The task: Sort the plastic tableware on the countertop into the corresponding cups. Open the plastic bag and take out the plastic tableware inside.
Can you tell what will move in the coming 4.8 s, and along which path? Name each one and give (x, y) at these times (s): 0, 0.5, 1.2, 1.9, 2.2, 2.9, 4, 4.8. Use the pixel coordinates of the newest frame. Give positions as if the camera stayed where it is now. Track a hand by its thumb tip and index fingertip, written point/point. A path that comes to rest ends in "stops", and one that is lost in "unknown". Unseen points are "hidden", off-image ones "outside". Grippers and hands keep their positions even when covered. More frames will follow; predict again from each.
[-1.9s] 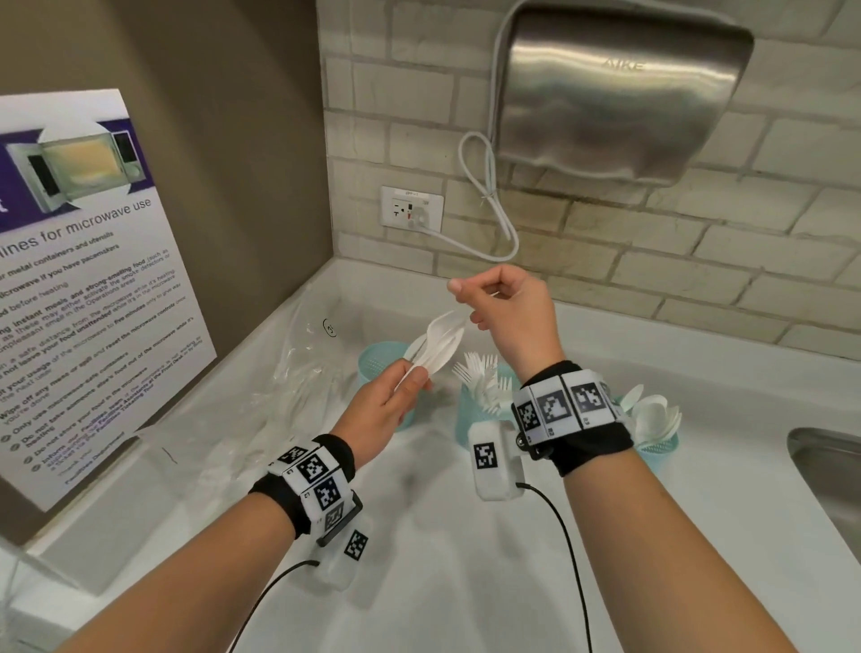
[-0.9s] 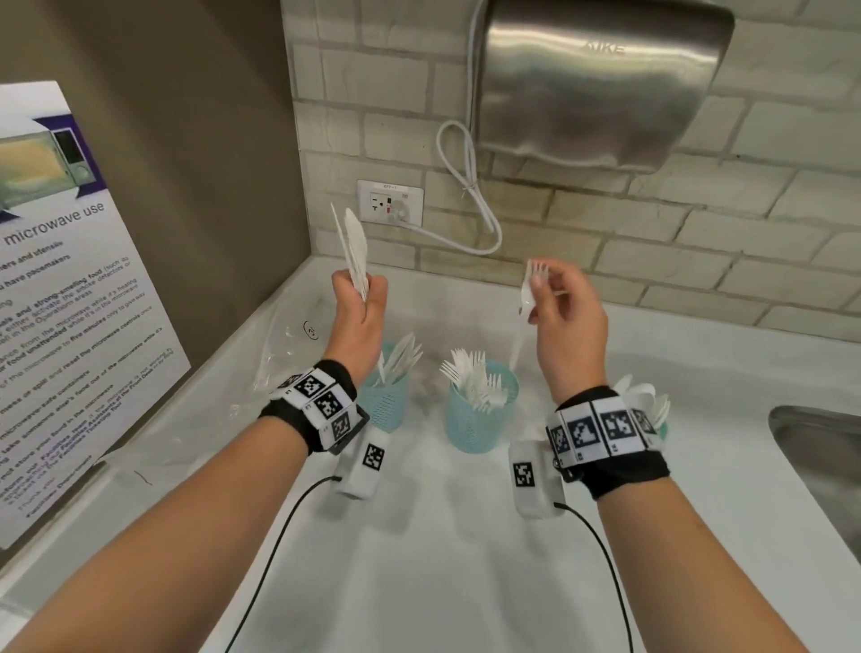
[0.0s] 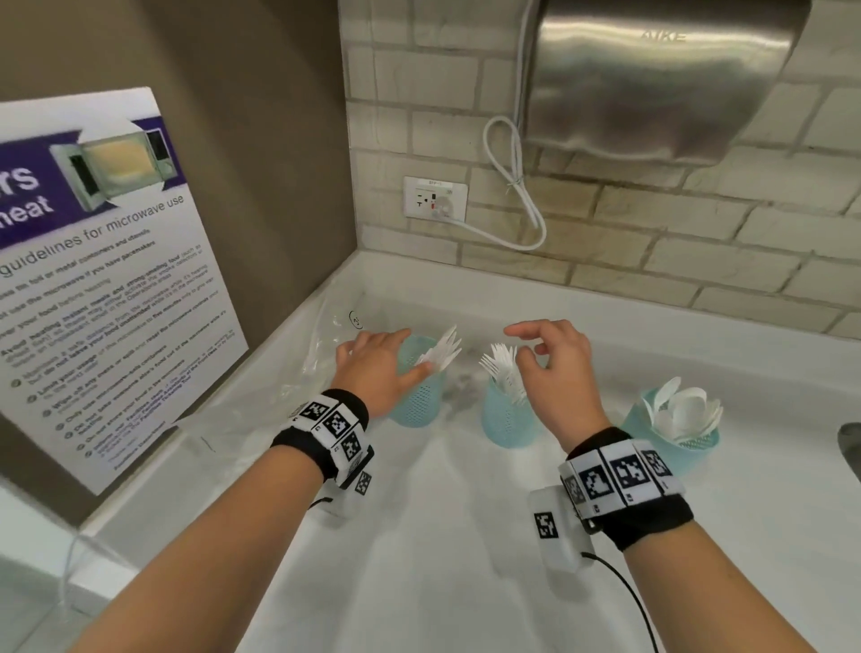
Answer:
clear plastic zip bag: (289, 384) (275, 419) (420, 499) (476, 500) (468, 505) (458, 508) (496, 531) (503, 523)
left hand: (431, 360)/(412, 331) (231, 418)/(230, 408) (363, 421)/(380, 395) (368, 396)/(370, 390) (361, 399)/(360, 407) (381, 405)/(340, 415) (452, 483)/(440, 444) (379, 446)/(366, 447)
right hand: (523, 348)/(503, 330) (295, 449)/(287, 422) (538, 445)/(518, 437) (376, 410)/(373, 389) (368, 394)/(369, 390) (578, 471)/(568, 465) (577, 516)/(592, 455) (638, 502)/(636, 502)

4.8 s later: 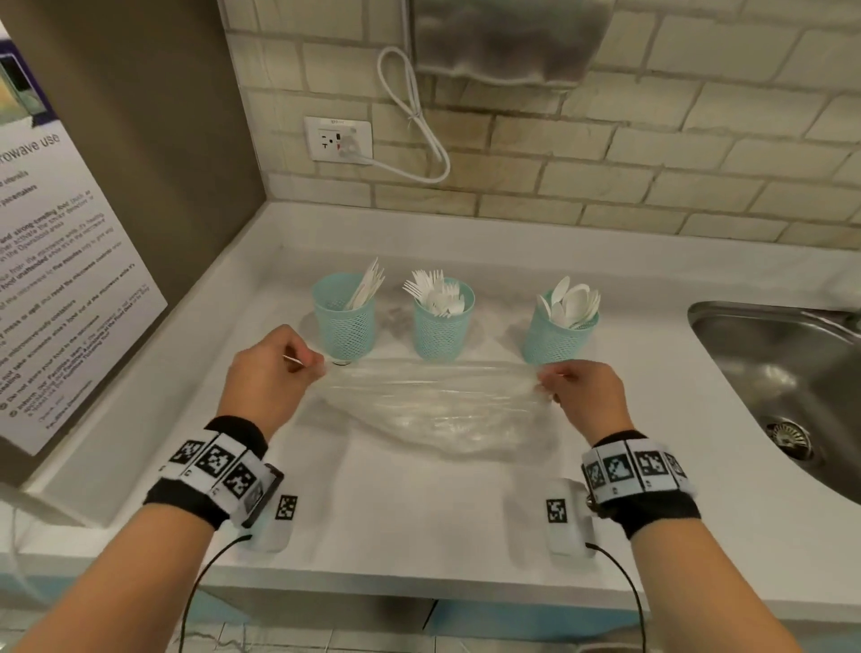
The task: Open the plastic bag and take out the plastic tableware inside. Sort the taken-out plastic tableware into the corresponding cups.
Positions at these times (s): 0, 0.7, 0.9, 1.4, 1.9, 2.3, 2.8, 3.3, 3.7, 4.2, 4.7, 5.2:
clear plastic zip bag: (437, 404) (433, 408) (428, 408) (434, 410) (429, 412) (423, 421) stops
bunch of mixed white plastic cutlery: hidden hidden hidden hidden hidden (427, 407) (427, 410) (424, 404) (429, 405) (422, 393) (395, 349) (402, 365)
left hand: (321, 367)/(309, 366) (333, 415)/(369, 356) (355, 423)/(355, 355) (373, 420)/(392, 384) (406, 438)/(404, 398) (403, 442)/(404, 397) (404, 433)/(398, 398) (410, 421)/(405, 390) (415, 427)/(410, 395) (407, 426)/(412, 390) (408, 368)/(401, 354) (424, 385)/(422, 371)
right hand: (541, 373)/(540, 375) (511, 387)/(519, 369) (519, 416)/(501, 357) (507, 409)/(491, 367) (482, 409)/(458, 388) (448, 417)/(443, 403) (469, 423)/(456, 401) (448, 407)/(445, 392) (466, 403)/(442, 381) (472, 394)/(467, 381) (465, 413)/(455, 389) (423, 345)/(410, 316)

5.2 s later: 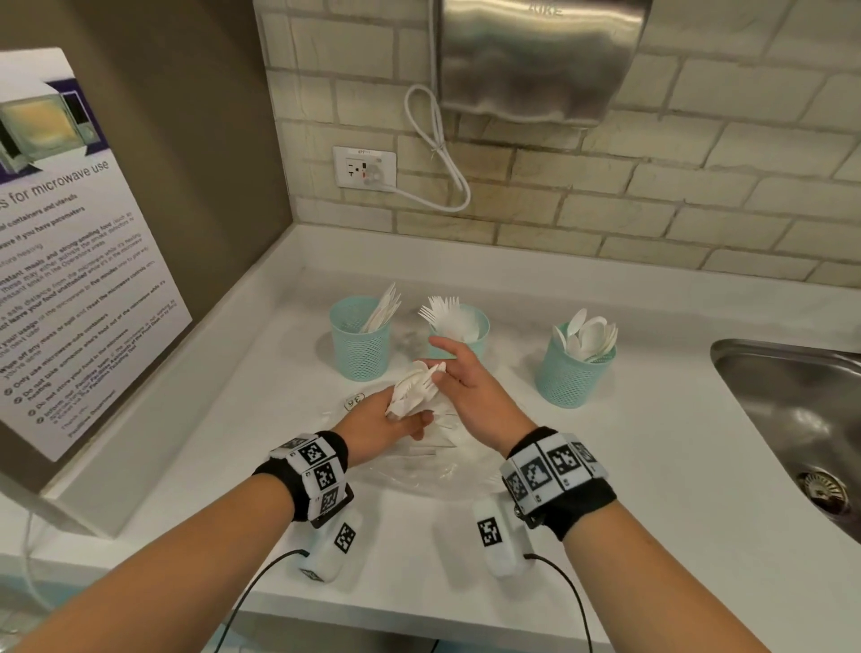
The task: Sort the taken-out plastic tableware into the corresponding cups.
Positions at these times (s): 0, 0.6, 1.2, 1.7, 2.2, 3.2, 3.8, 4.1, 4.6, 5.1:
bunch of mixed white plastic cutlery: (413, 390) (410, 364) (404, 353) (386, 327) (342, 299) (367, 286) (416, 289) (409, 278) (415, 281) (418, 281)
pair of white plastic knives: hidden hidden hidden (424, 274) (433, 152) hidden (374, 299) stops
few white plastic forks: hidden hidden hidden hidden hidden (401, 253) (455, 274) (495, 252) (459, 312) hidden
left hand: (434, 412)/(432, 397) (423, 395)/(417, 375) (421, 383)/(412, 357) (407, 349)/(397, 326) (365, 313)/(357, 302) (391, 285)/(401, 287) (434, 287)/(444, 292) (427, 281)/(429, 291) (439, 298)/(435, 294) (439, 292)/(428, 282)
right hand: (434, 372)/(423, 342) (435, 329)/(425, 331) (422, 311)/(411, 317) (411, 269)/(401, 263) (445, 111)/(424, 127) (405, 236)/(388, 243) (440, 263)/(432, 275) (486, 238)/(488, 245) (466, 275)/(465, 262) (474, 223)/(465, 214)

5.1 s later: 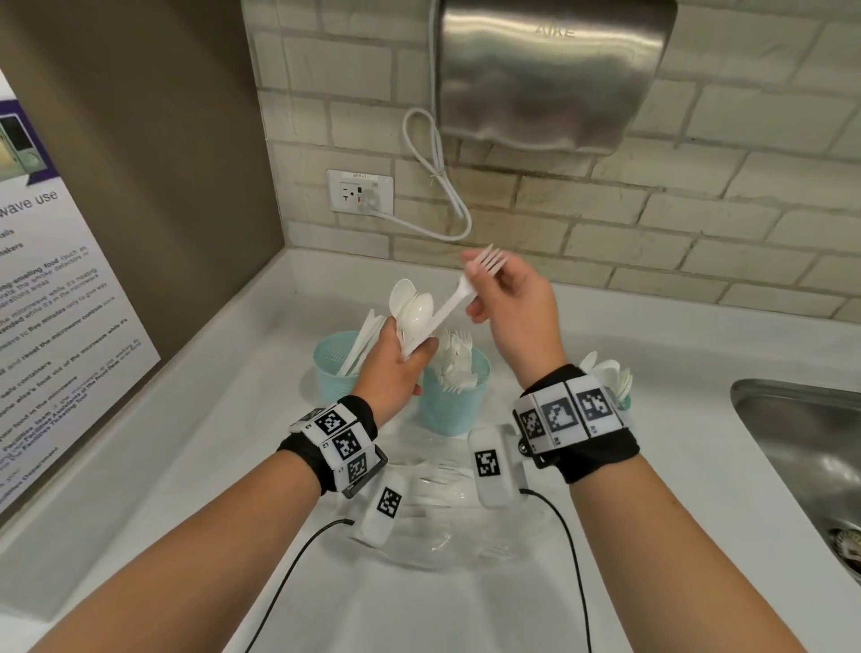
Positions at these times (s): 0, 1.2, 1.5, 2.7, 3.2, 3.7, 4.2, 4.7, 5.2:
bunch of mixed white plastic cutlery: (410, 323) (625, 357) (644, 364) (601, 392) hidden hidden hidden hidden hidden
bunch of mixed white plastic cutlery: (439, 485) (439, 485) (439, 485) (439, 485) (455, 484) (458, 475) (454, 452) (424, 398) (390, 419)
left hand: (434, 336)/(423, 323) (620, 389)/(590, 388) (596, 423)/(582, 401) (419, 527)/(435, 443) (438, 504)/(435, 461) (438, 492)/(439, 454) (439, 476)/(438, 463) (442, 421)/(440, 395) (422, 447)/(417, 416)
right hand: (474, 264)/(464, 254) (616, 315)/(624, 319) (649, 326)/(664, 328) (473, 495)/(473, 469) (481, 502)/(475, 445) (498, 500)/(489, 445) (480, 458)/(472, 420) (442, 358)/(432, 352) (398, 381)/(381, 384)

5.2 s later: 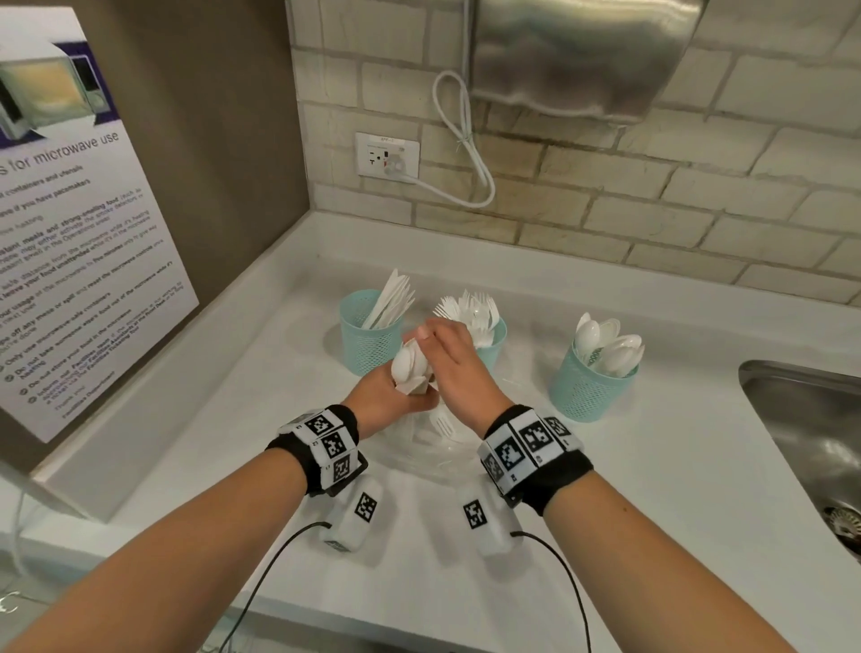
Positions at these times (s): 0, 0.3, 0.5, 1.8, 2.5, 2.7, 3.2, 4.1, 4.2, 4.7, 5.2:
bunch of mixed white plastic cutlery: (412, 368) (418, 371) (419, 358) (395, 311) (298, 274) (304, 275) (338, 258) (340, 268) (328, 267) (331, 266) (352, 257)
white plastic knife: hidden hidden hidden (432, 291) (418, 215) (383, 257) hidden hidden hidden hidden hidden
white plastic knife: hidden hidden hidden hidden hidden hidden (349, 279) (369, 301) (373, 302) hidden hidden
left hand: (439, 395)/(436, 367) (441, 408)/(438, 388) (442, 388)/(437, 381) (430, 328)/(438, 316) (334, 285)/(335, 283) (341, 292)/(338, 290) (370, 301)/(360, 270) (358, 271)/(379, 292) (353, 271)/(360, 294) (349, 279)/(346, 282) (366, 289)/(357, 278)
right hand: (422, 329)/(405, 333) (430, 338)/(432, 317) (431, 325)/(426, 303) (433, 268)/(433, 269) (408, 187)/(406, 204) (371, 247)/(368, 254) (334, 286)/(348, 289) (377, 271)/(371, 273) (389, 254)/(384, 256) (382, 243)/(386, 239) (355, 268)/(356, 274)

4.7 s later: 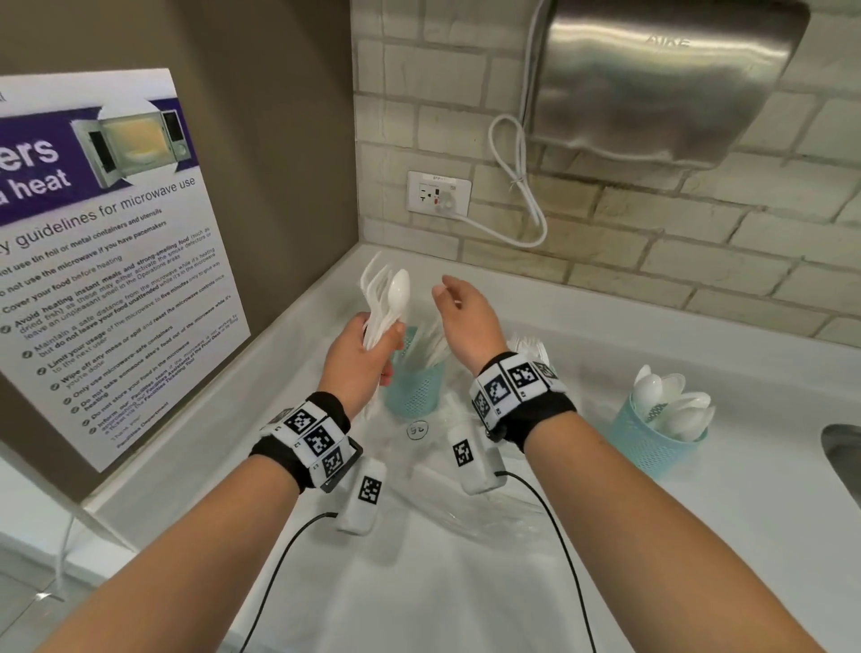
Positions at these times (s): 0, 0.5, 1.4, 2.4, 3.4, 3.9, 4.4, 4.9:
bunch of mixed white plastic cutlery: (382, 307) (402, 298) (425, 328) (422, 341) (390, 325) (371, 314) (380, 318) (383, 316)
white plastic knife: hidden hidden hidden (445, 307) (486, 235) hidden hidden hidden
left hand: (399, 321)/(396, 323) (415, 330)/(406, 319) (412, 314)/(429, 332) (405, 327)/(426, 348) (377, 323)/(393, 334) (372, 323)/(372, 329) (382, 324)/(384, 328) (382, 317)/(394, 320)
right hand: (434, 285)/(436, 279) (406, 311)/(406, 317) (439, 298)/(446, 294) (440, 314)/(457, 325) (514, 216)/(507, 221) (439, 282)/(445, 278) (434, 289)/(437, 278) (403, 313)/(400, 311)

